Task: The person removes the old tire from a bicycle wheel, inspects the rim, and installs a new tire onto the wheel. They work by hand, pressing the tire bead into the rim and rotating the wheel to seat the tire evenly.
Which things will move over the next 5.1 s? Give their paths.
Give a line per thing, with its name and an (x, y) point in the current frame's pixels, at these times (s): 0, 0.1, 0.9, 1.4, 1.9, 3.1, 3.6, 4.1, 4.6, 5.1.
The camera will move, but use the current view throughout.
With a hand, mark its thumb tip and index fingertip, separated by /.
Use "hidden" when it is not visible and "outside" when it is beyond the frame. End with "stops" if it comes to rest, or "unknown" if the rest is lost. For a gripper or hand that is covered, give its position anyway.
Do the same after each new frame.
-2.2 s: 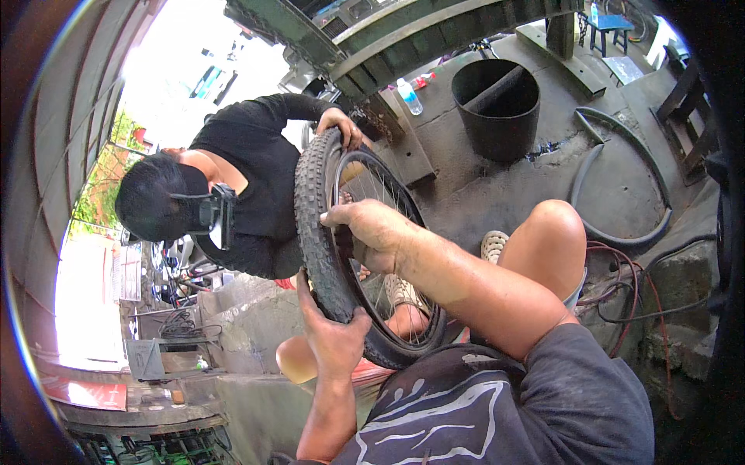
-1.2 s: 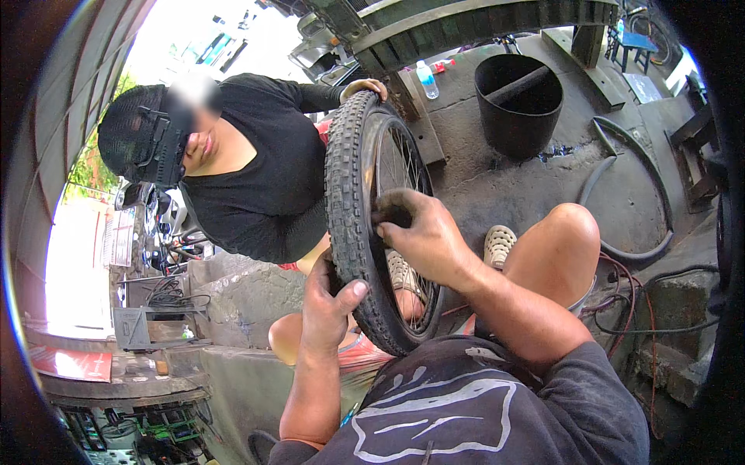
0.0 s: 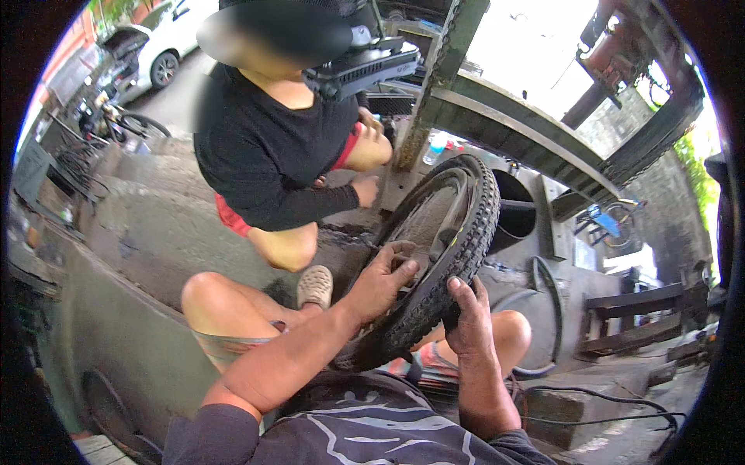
bicycle wheel with knobby black tire: (425, 258) (432, 266) (414, 262) (413, 263) (409, 255) (423, 280) (431, 257) (425, 243) (408, 234) (437, 226)
left hand: (423, 268)/(425, 256) (437, 270)/(438, 261) (454, 246)/(460, 260) (451, 270)/(440, 275) (433, 245)/(436, 259) (408, 228)/(412, 232) (387, 225)/(405, 178) (381, 219)/(405, 162) (337, 225)/(335, 181) (340, 220)/(345, 169)
right hand: (451, 279)/(445, 264) (463, 286)/(456, 269) (469, 256)/(468, 242) (468, 256)/(467, 239) (457, 249)/(460, 228) (487, 261)/(483, 241) (489, 230)/(504, 203) (413, 210)/(408, 206) (394, 210)/(397, 200) (432, 196)/(423, 196)

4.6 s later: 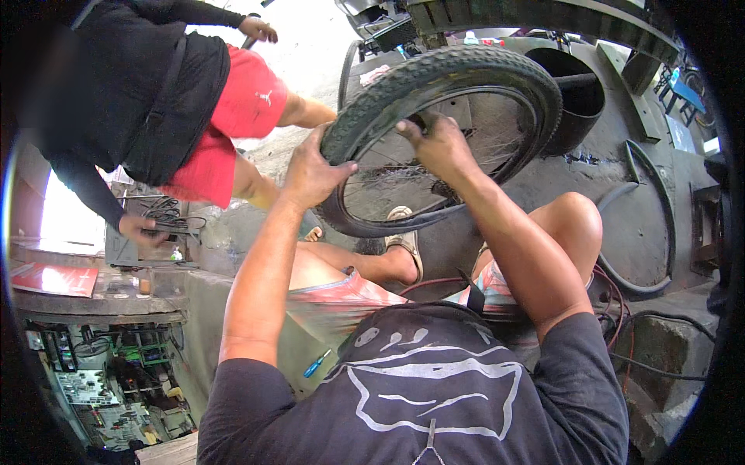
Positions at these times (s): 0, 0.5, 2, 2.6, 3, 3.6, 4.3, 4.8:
bicycle wheel with knobby black tire: (433, 145) (443, 125) (428, 151) (435, 134) (422, 152) (443, 157) (450, 164) (455, 166)
left hand: (354, 163)/(337, 127) (337, 159)/(324, 114) (321, 155)/(319, 100) (332, 117)/(340, 70) (311, 144)/(322, 88) (373, 123)/(411, 62) (380, 135)/(406, 71) (377, 149)/(400, 87)
right hand: (402, 127)/(411, 117) (410, 97)/(413, 101) (493, 74)/(476, 102) (536, 98)/(514, 105) (469, 99)/(459, 118) (448, 109)/(451, 106) (458, 157)/(475, 151) (426, 188)/(434, 167)

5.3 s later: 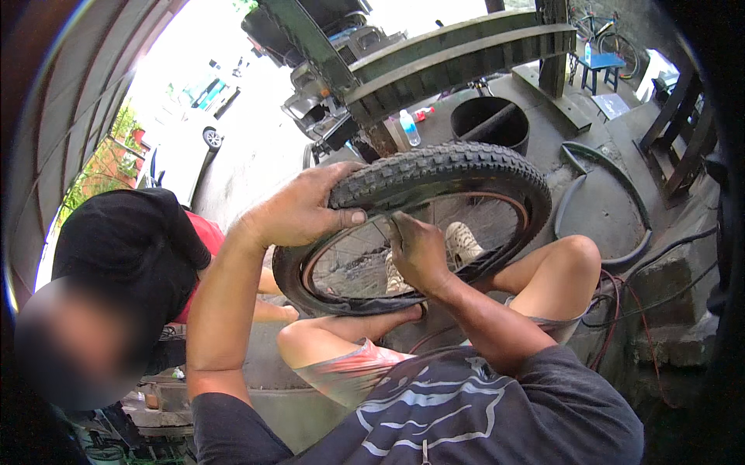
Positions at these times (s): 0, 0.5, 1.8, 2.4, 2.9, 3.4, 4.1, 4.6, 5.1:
bicycle wheel with knobby black tire: (411, 230) (402, 235) (390, 238) (392, 262) (365, 234) (388, 238) (384, 226) (387, 222) (369, 219)
left hand: (362, 221)/(363, 168) (350, 224)/(360, 180) (315, 268)/(300, 232) (345, 249)/(338, 222) (330, 209)/(330, 162) (372, 189)/(376, 168) (321, 233)/(318, 194) (309, 256)/(299, 233) (286, 265)/(268, 231)
right hand: (390, 230)/(392, 226) (424, 229)/(425, 199) (454, 175)/(428, 141) (423, 183)/(385, 153) (465, 165)/(431, 134) (429, 183)/(362, 131) (406, 180)/(380, 156) (399, 182)/(374, 162) (414, 151)/(386, 127)

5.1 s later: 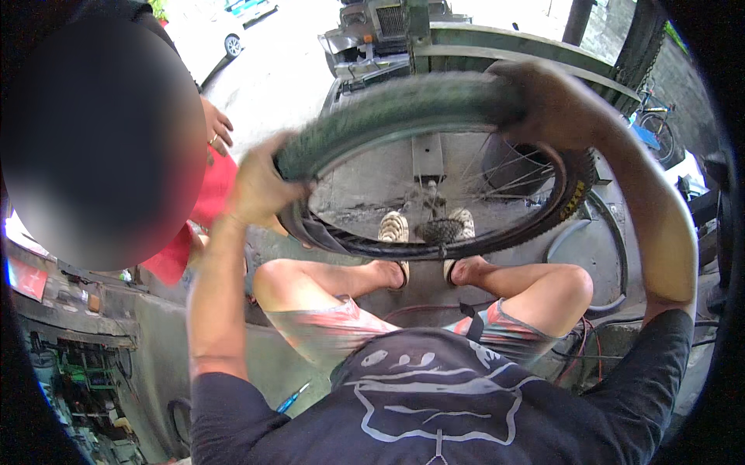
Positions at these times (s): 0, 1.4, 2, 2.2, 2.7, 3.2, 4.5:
bicycle wheel with knobby black tire: (433, 172) (425, 191) (455, 210) (448, 206) (437, 187) (433, 200) (445, 191)
left hand: (310, 186)/(303, 142) (353, 167)/(363, 136) (357, 176)/(374, 135) (353, 180)/(370, 136) (344, 182)/(363, 115) (358, 179)/(385, 131) (370, 178)/(371, 150)
right hand: (507, 130)/(491, 95) (496, 163)/(488, 133) (472, 165)/(462, 137) (462, 163)/(443, 134) (471, 153)/(455, 120) (471, 174)/(455, 141) (411, 221)/(404, 189)

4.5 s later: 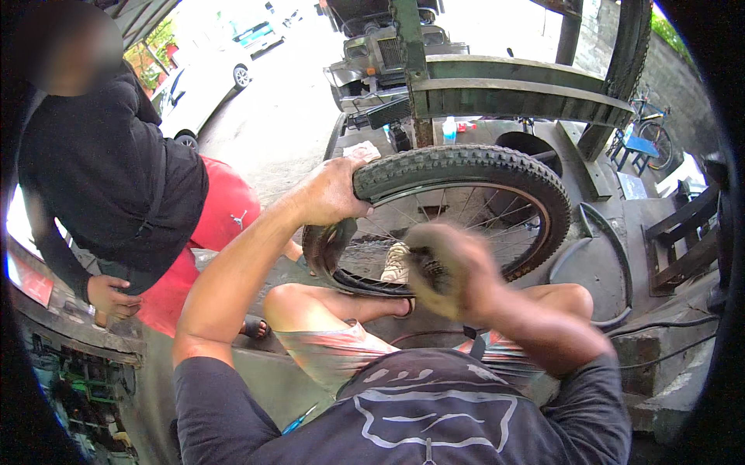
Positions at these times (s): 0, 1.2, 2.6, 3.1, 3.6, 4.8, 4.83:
bicycle wheel with knobby black tire: (436, 221) (458, 203) (425, 232) (426, 228) (435, 231) (475, 246) (474, 247)
left hand: (368, 212)/(368, 186) (374, 125)/(390, 119) (344, 200)/(372, 203) (351, 233)/(382, 234) (397, 235)/(431, 247) (528, 260)/(543, 246) (521, 260)/(540, 247)
right hand: (405, 249)/(397, 221) (414, 163)/(403, 155) (399, 218)/(393, 208) (409, 222)/(394, 221) (434, 229)/(427, 218) (536, 251)/(545, 231) (535, 252)/(544, 231)

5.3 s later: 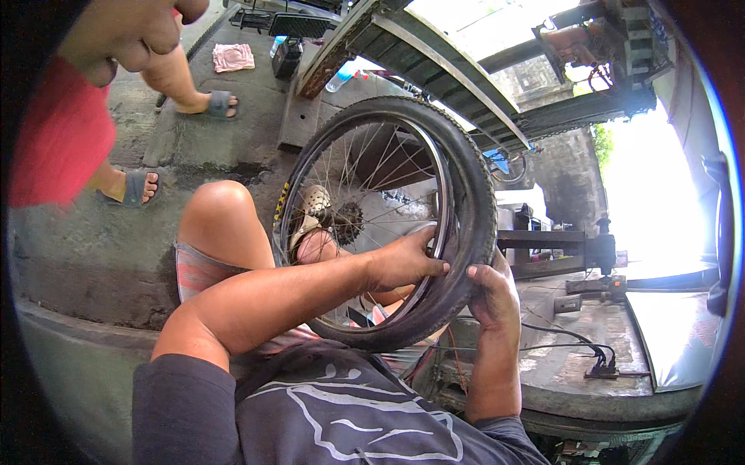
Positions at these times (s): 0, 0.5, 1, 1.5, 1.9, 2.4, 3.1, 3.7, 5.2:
bicycle wheel with knobby black tire: (385, 223) (383, 224) (385, 223) (385, 226) (386, 233) (378, 229) (378, 221) (383, 203) (362, 208)
left hand: (450, 267)/(451, 237) (442, 269)/(434, 246) (454, 254)/(444, 258) (450, 248)/(438, 249) (437, 246)/(423, 251) (430, 238)/(426, 249) (440, 236)/(444, 246) (469, 217)/(463, 212) (436, 176)/(433, 158)
right hand: (477, 264)/(467, 236) (479, 228)/(468, 209) (479, 229)/(469, 205) (500, 192)/(464, 195) (493, 179)/(445, 181) (477, 200)/(443, 191) (451, 217)/(490, 175) (472, 208)/(478, 157) (445, 246)/(442, 206)

